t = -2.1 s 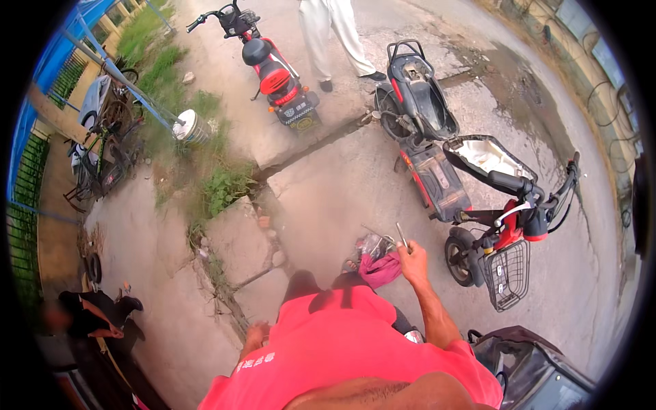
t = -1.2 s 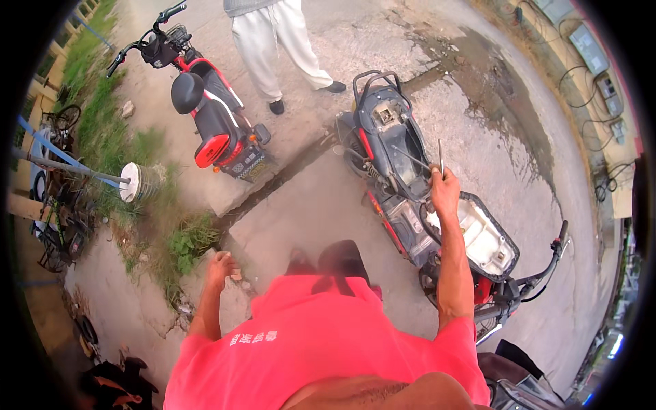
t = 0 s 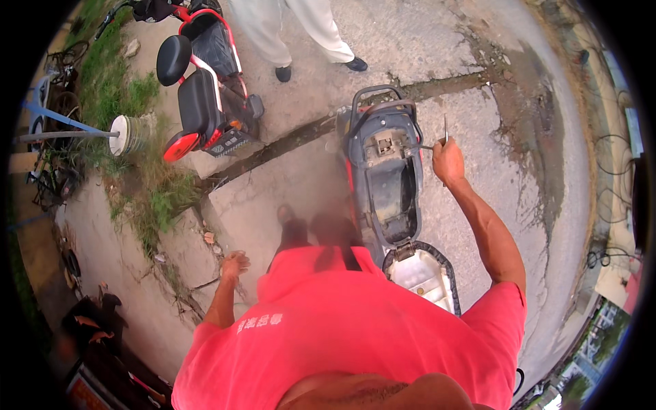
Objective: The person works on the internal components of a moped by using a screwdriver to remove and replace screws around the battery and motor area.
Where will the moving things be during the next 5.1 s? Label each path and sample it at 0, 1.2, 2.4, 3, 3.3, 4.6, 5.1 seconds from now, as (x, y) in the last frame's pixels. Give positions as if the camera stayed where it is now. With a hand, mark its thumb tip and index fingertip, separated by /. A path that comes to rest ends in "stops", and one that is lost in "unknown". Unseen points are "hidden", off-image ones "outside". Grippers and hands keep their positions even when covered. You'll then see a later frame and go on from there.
metal T-handle socket wrench: (443, 141) (430, 140) (442, 130) (436, 121) (431, 138) (438, 149) (429, 130)
left hand: (241, 252)/(243, 253) (246, 261)/(249, 259) (234, 214)/(234, 215) (234, 213)/(235, 214) (238, 213)/(239, 215) (420, 147)/(404, 148) (423, 109)/(423, 105)
right hand: (436, 142)/(439, 143) (443, 137)/(443, 130) (435, 150)/(434, 132) (431, 125)/(438, 132) (430, 144)/(438, 144) (440, 144)/(443, 157) (436, 145)/(433, 140)

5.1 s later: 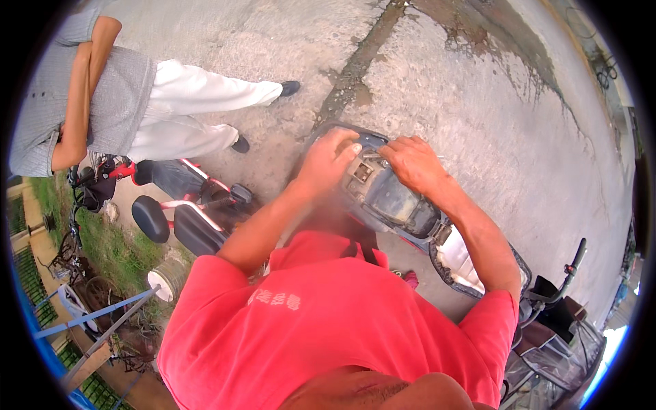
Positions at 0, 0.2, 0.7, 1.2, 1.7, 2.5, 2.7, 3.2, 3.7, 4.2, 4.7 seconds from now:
metal T-handle socket wrench: (377, 156) (394, 147) (402, 146) (387, 147) (385, 155) (386, 170) (385, 164) (429, 152) (418, 151) (388, 146) (396, 153)
left hand: (356, 147)/(356, 137) (373, 134)/(375, 123) (419, 140)/(415, 147) (388, 112)/(382, 119) (357, 152)/(371, 145) (383, 171)/(403, 181) (385, 166)/(393, 151) (444, 146)/(424, 158) (425, 148)/(423, 153) (402, 157)/(411, 150) (416, 161)/(391, 162)
right hand: (394, 161)/(388, 157) (379, 174)/(376, 173) (367, 183)/(369, 177) (383, 196)/(384, 180) (406, 172)/(408, 175) (384, 220)/(392, 215) (350, 231)/(356, 228) (277, 248)/(282, 247) (250, 254)/(255, 253) (235, 242)/(239, 242) (233, 238)/(236, 237)

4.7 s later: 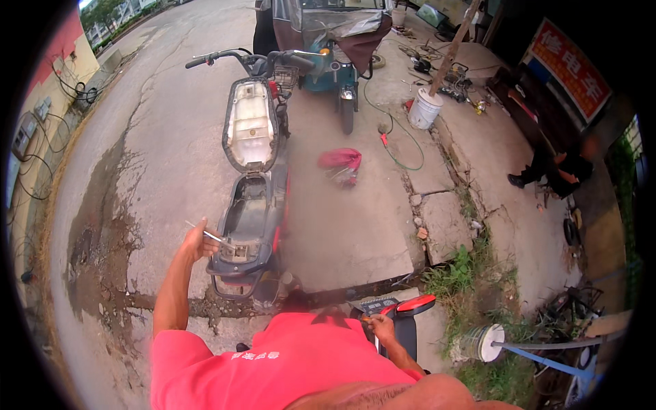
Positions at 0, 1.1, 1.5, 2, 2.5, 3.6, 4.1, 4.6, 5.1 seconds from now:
metal T-handle socket wrench: (209, 235) (221, 238) (233, 224) (212, 221) (206, 234) (197, 229) (207, 217) (196, 233) (208, 235)
left hand: (205, 219)/(217, 235) (223, 225)/(217, 221) (236, 230)/(222, 237) (198, 215)/(217, 218) (215, 229)/(215, 219) (205, 220)/(203, 214) (198, 207)/(210, 219) (207, 241)/(205, 249) (212, 248)/(217, 252)
right hand: (371, 320)/(370, 318) (378, 321)/(376, 319) (287, 285)/(292, 277) (264, 276)/(278, 280) (258, 272)/(276, 276) stops

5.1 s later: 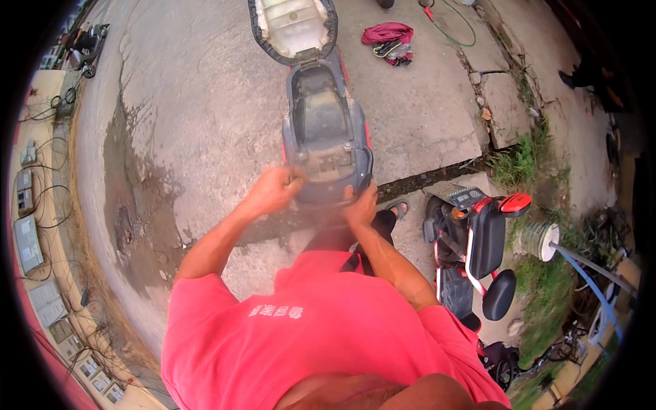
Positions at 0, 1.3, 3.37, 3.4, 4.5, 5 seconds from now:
metal T-handle socket wrench: (286, 164) (296, 140) (338, 144) (338, 147) (294, 168) (323, 169)
left hand: (299, 181)/(304, 182) (307, 153)/(310, 156) (352, 204)/(353, 184) (352, 202)/(352, 182) (287, 123)/(298, 136) (329, 161)/(333, 152)

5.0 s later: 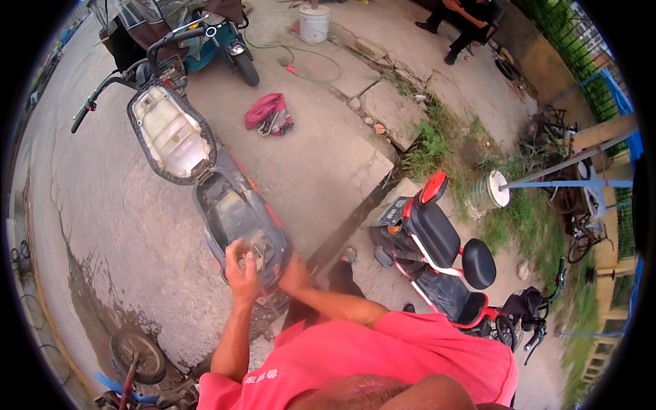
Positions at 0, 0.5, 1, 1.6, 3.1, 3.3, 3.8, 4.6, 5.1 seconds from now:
metal T-handle socket wrench: (244, 262) (255, 283) (258, 288) (258, 286) (255, 251) (274, 259) (270, 246) (259, 254) (260, 246)
left hand: (245, 254)/(245, 246) (247, 259)/(244, 258) (260, 273)/(248, 266) (261, 293)/(245, 276) (254, 261)/(261, 254) (262, 256)/(269, 249) (248, 257)/(263, 245) (272, 249)/(272, 241) (272, 250)/(273, 246)
right hand: (277, 267)/(294, 254) (276, 267)/(293, 255) (277, 266)/(291, 256) (277, 266)/(291, 256) (290, 262)/(297, 250) (272, 259)/(279, 248) (260, 254)/(263, 242) (268, 275)/(268, 258) (257, 241)/(281, 256)

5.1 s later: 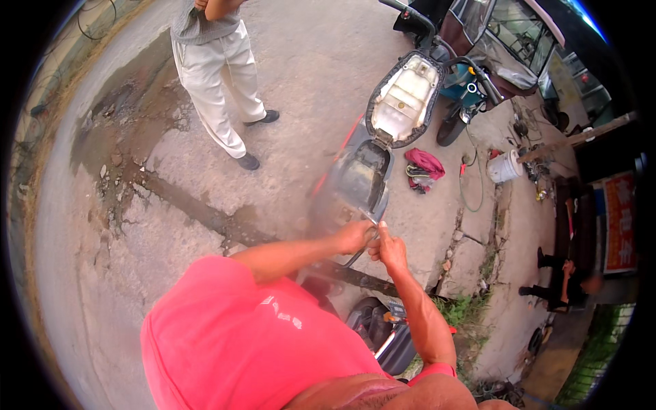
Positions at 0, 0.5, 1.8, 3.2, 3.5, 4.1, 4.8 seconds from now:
metal T-handle socket wrench: (373, 223) (376, 219) (387, 228) (359, 228) (366, 225) (384, 222) (369, 212)
left hand: (375, 234)/(373, 233) (375, 233)/(377, 226) (372, 235)/(377, 225) (368, 234)/(370, 233) (373, 233)/(371, 232) (369, 232)/(368, 229) (364, 227)/(361, 224)
right hand: (384, 221)/(370, 243) (383, 217)/(381, 244) (383, 222)/(385, 239) (370, 241)/(372, 235) (374, 223)/(369, 237) (361, 230)/(365, 222) (370, 227)/(374, 226)

